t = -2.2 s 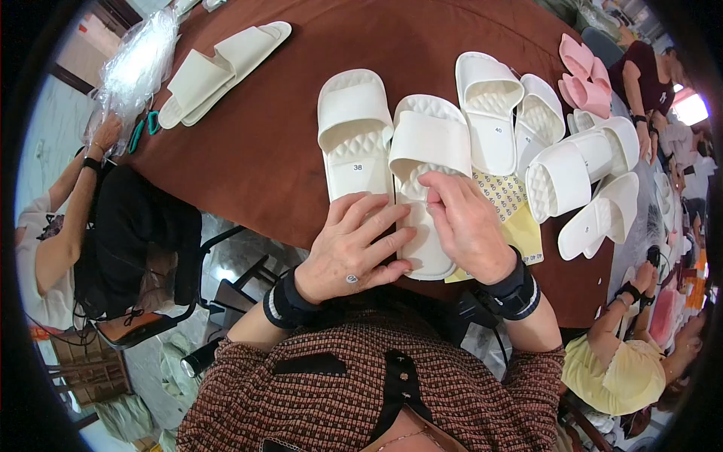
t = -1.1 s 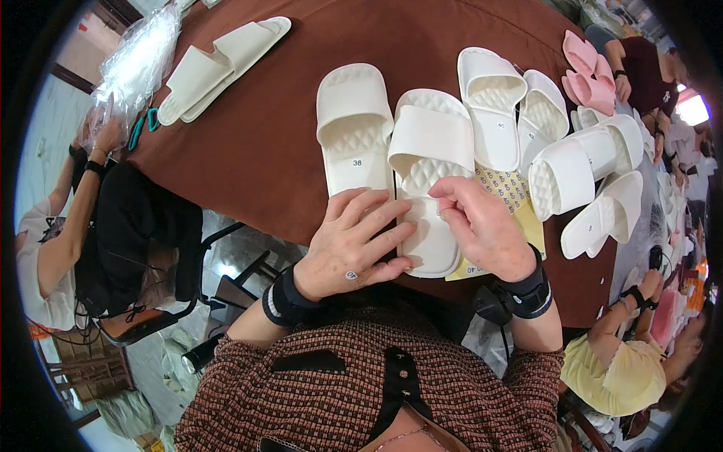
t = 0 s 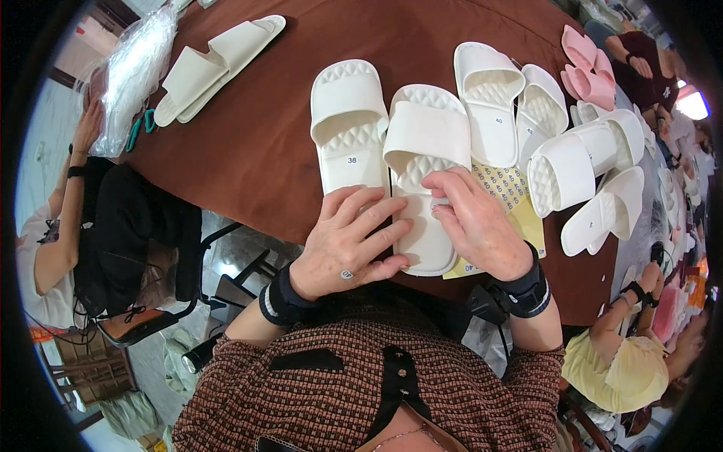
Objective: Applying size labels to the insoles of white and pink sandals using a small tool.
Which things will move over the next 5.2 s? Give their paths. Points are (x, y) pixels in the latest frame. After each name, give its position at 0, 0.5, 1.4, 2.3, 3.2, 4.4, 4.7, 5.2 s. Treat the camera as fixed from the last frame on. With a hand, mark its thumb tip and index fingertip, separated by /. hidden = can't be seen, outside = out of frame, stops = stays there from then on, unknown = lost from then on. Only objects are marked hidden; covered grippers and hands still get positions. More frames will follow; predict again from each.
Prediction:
white slide sandal, size 38: (350, 132) (350, 132) (350, 132) (350, 132) (362, 143) (382, 75) (448, 59) (491, 85)
white slide sandal, size 38: (426, 171) (426, 171) (426, 171) (426, 171) (435, 174) (531, 157) (545, 189) (562, 210)
left hand: (403, 260)/(404, 223) (404, 260)/(404, 223) (403, 260)/(404, 221) (403, 255)/(405, 219) (356, 151)/(361, 103) (351, 113)/(340, 40) (431, 120)/(445, 44) (487, 160)/(521, 113)
right hand: (442, 209)/(432, 185) (441, 210)/(432, 184) (442, 209)/(433, 187) (458, 194)/(448, 188) (459, 151)/(452, 107) (607, 187)/(590, 178) (575, 230)/(559, 208) (571, 250)/(562, 230)

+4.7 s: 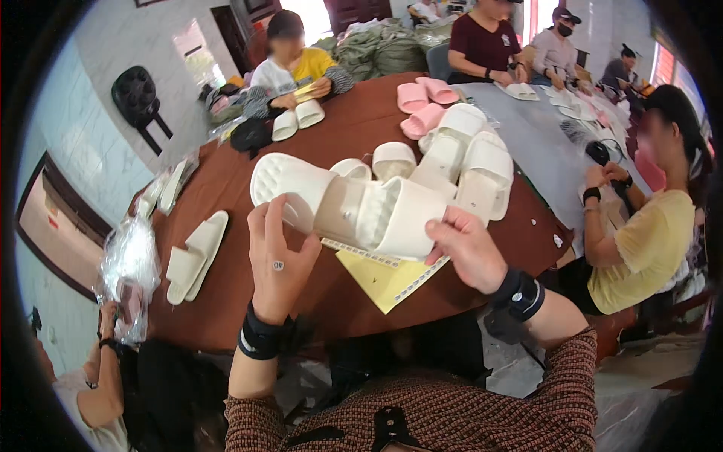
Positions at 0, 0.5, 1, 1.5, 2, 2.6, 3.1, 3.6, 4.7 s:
white slide sandal, size 38: (307, 194) (340, 189) (406, 191) (447, 142) (450, 154) hidden hidden hidden hidden
white slide sandal, size 38: (390, 219) (416, 219) (455, 226) (492, 161) (494, 170) hidden hidden hidden hidden
cream slide sandal, size 38: (185, 269) (185, 269) (185, 269) (185, 269) (187, 267) (197, 259) (195, 268) (286, 295) (280, 294)
cream slide sandal, size 45: (207, 240) (207, 240) (207, 240) (207, 240) (214, 234) (218, 228) (220, 236) (349, 267) (410, 232)
left hand: (308, 233)/(284, 196) (351, 232)/(341, 197) (288, 275)/(280, 252) (218, 295)/(212, 282) (181, 295)/(163, 285) (184, 268)/(188, 273) (167, 278)/(172, 274) (229, 301)/(240, 292) (214, 279)/(218, 269)
right hand: (430, 221)/(416, 220) (445, 233)/(434, 228) (487, 236)/(479, 237) (518, 172)/(519, 173) (541, 167)/(538, 158) (526, 198)/(522, 193) (522, 215)/(516, 209) (422, 258)/(415, 241) (456, 160)/(441, 142)

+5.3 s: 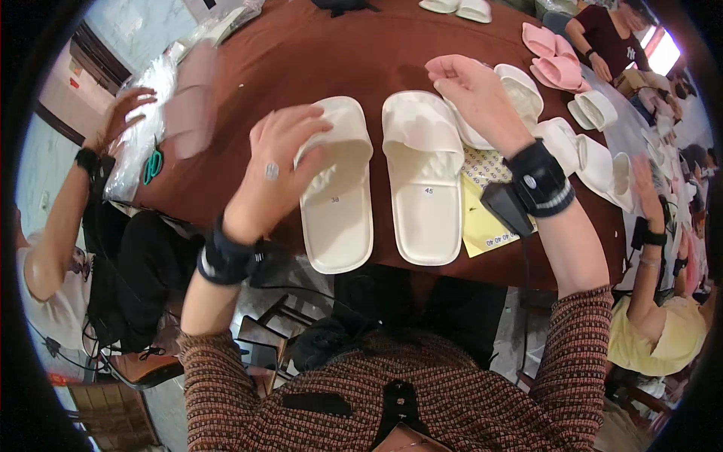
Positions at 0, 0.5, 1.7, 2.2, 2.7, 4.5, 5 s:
left hand: (307, 153)/(315, 131) (379, 249)/(376, 224) (382, 233)/(398, 217) stops
right hand: (432, 77)/(427, 64) (440, 194)/(429, 180) (433, 186)/(422, 172) (433, 183)/(422, 171) (432, 182)/(422, 172) (432, 185)/(422, 176) (434, 184)/(427, 174)

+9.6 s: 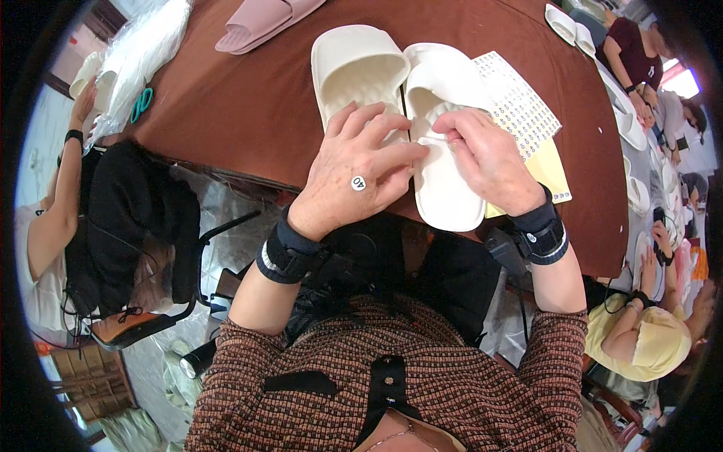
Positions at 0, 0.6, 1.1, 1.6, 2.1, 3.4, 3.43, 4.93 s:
small round size 45 sticker: hidden hidden hidden hidden hidden (465, 151) (465, 149) (465, 177)
left hand: (399, 169)/(419, 150) (397, 170)/(420, 152) (398, 168)/(420, 153) (397, 168)/(421, 153) (398, 169)/(419, 154) (399, 165)/(415, 147) (400, 166)/(415, 147) (428, 201)/(453, 184)
right hand: (454, 136)/(444, 127) (455, 139)/(446, 124) (457, 139)/(447, 127) (455, 140)/(444, 129) (458, 145)/(449, 137) (467, 144)/(458, 130) (468, 144)/(461, 129) (480, 164)/(467, 153)

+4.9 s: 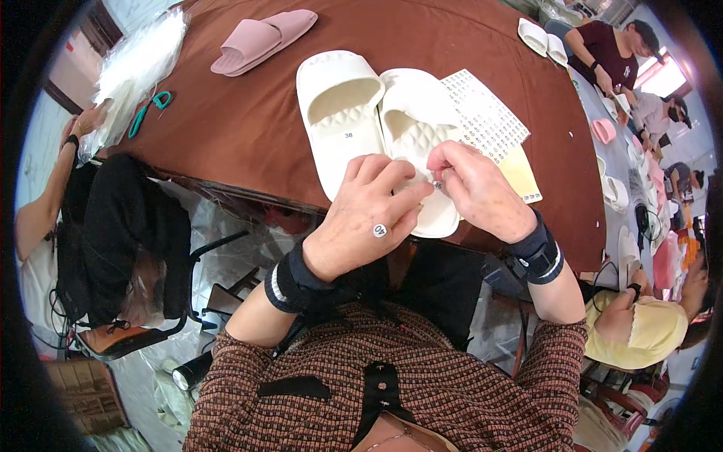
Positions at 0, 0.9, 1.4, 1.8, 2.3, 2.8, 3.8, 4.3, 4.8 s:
left hand: (405, 208)/(427, 191) (406, 209)/(434, 191) (404, 210)/(430, 190) (411, 206)/(436, 181) (412, 196)/(433, 179) (410, 190)/(427, 178) (411, 193)/(435, 179) stops
right hand: (450, 172)/(439, 163) (458, 190)/(450, 182) (464, 184)/(450, 172) (463, 186)/(455, 172) (465, 185)/(457, 173) (463, 185)/(455, 173) (461, 187)/(455, 178) stops

